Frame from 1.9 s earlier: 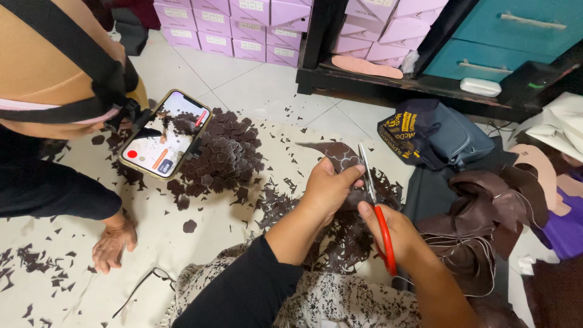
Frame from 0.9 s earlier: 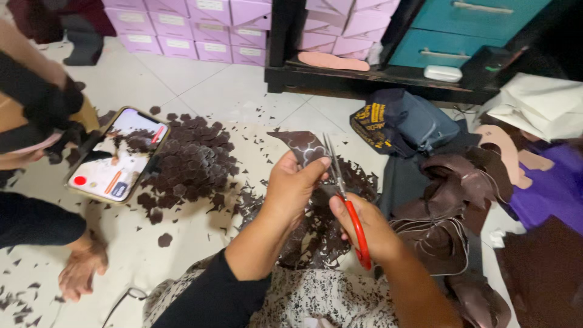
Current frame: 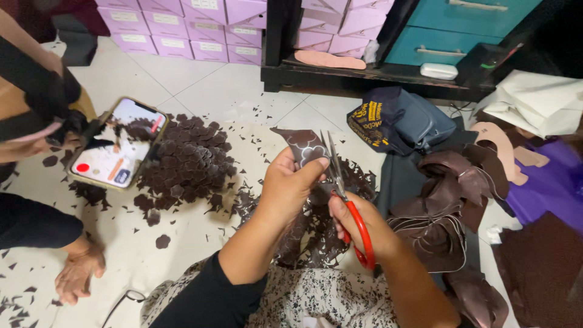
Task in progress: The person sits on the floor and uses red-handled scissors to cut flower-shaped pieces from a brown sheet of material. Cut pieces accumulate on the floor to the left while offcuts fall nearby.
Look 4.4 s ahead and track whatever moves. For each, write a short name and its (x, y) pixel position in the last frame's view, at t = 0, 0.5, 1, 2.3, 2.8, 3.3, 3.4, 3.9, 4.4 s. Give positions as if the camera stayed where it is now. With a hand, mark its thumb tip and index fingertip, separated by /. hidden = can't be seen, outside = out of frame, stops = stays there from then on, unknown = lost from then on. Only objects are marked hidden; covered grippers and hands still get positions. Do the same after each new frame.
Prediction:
brown strip with flower outlines: (307, 150) (307, 151) (301, 141) (298, 143) (296, 140) (300, 142) (301, 142) (303, 146) (310, 149)
left hand: (325, 161)/(321, 154) (325, 162)/(322, 154) (321, 160)/(313, 142) (313, 159)/(308, 141) (311, 156)/(307, 143) (308, 161)/(310, 142) (308, 162)/(310, 142) (308, 166)/(311, 143) (311, 172)/(311, 146)
right hand: (335, 201)/(333, 216) (332, 205)/(333, 215) (334, 199)/(342, 220) (329, 202)/(339, 222) (329, 202)/(339, 222) (329, 204)/(338, 222) (327, 205)/(338, 223) (326, 209)/(339, 225) (325, 211)/(335, 221)

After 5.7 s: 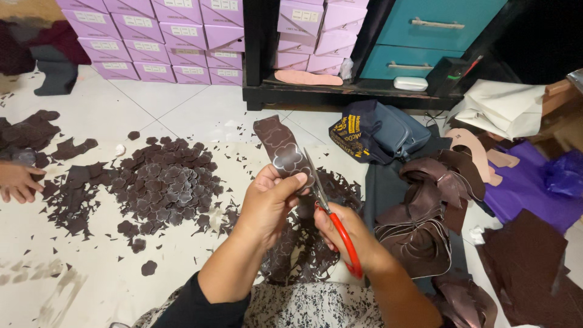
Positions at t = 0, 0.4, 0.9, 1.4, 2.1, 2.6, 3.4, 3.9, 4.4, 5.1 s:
brown strip with flower outlines: (285, 155) (287, 162) (281, 154) (279, 141) (281, 142) (300, 144) (302, 150) stops
left hand: (302, 177)/(296, 171) (302, 175)/(298, 169) (299, 172)/(297, 159) (294, 172)/(292, 143) (290, 174)/(285, 139) (298, 172)/(303, 172) (299, 174)/(302, 180) (296, 175)/(300, 182) (293, 173)/(298, 180) (293, 172)/(302, 172)
right hand: (319, 212)/(320, 228) (316, 208)/(314, 228) (317, 210)/(324, 232) (318, 214)/(318, 231) (312, 219)/(319, 235) (311, 210)/(309, 224) stops

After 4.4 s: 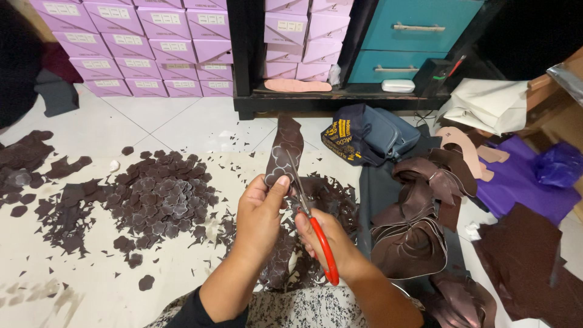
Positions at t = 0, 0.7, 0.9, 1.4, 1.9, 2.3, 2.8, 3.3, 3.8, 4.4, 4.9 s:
brown strip with flower outlines: (285, 157) (288, 157) (295, 161) (295, 168) (292, 174) (297, 176) (296, 178) (291, 178) (293, 176) (293, 169) (290, 170)
left hand: (284, 180)/(290, 186) (284, 179)/(292, 178) (284, 181)/(293, 177) (281, 182)/(290, 178) (274, 184)/(285, 181) (277, 187)/(288, 184) (277, 182)/(280, 193) (283, 186)/(284, 197) (282, 183)/(294, 190) (281, 181)/(294, 182) (279, 180)/(290, 184)
right hand: (300, 215)/(301, 233) (299, 216)/(302, 232) (298, 221)/(300, 234) (301, 224)/(306, 239) (296, 228)/(303, 240) (298, 226)/(304, 241) (297, 229)/(303, 240) (303, 222)/(304, 237) (303, 228)/(303, 238) (303, 219)/(306, 237) (300, 218)/(310, 239)

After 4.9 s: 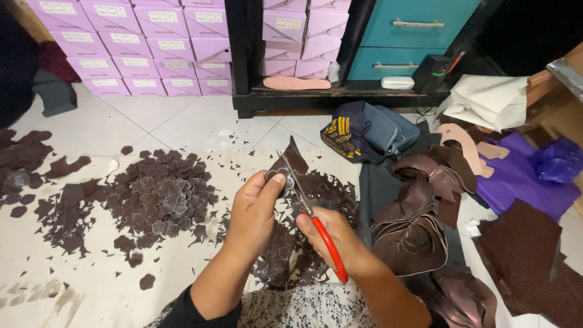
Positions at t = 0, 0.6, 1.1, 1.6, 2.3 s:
brown strip with flower outlines: (290, 168) (288, 168) (301, 175) (300, 173) (307, 179)
right hand: (300, 216)/(310, 237) (300, 221)/(311, 238) (299, 224)/(304, 243) (297, 220)/(302, 239) (296, 222)/(299, 243)

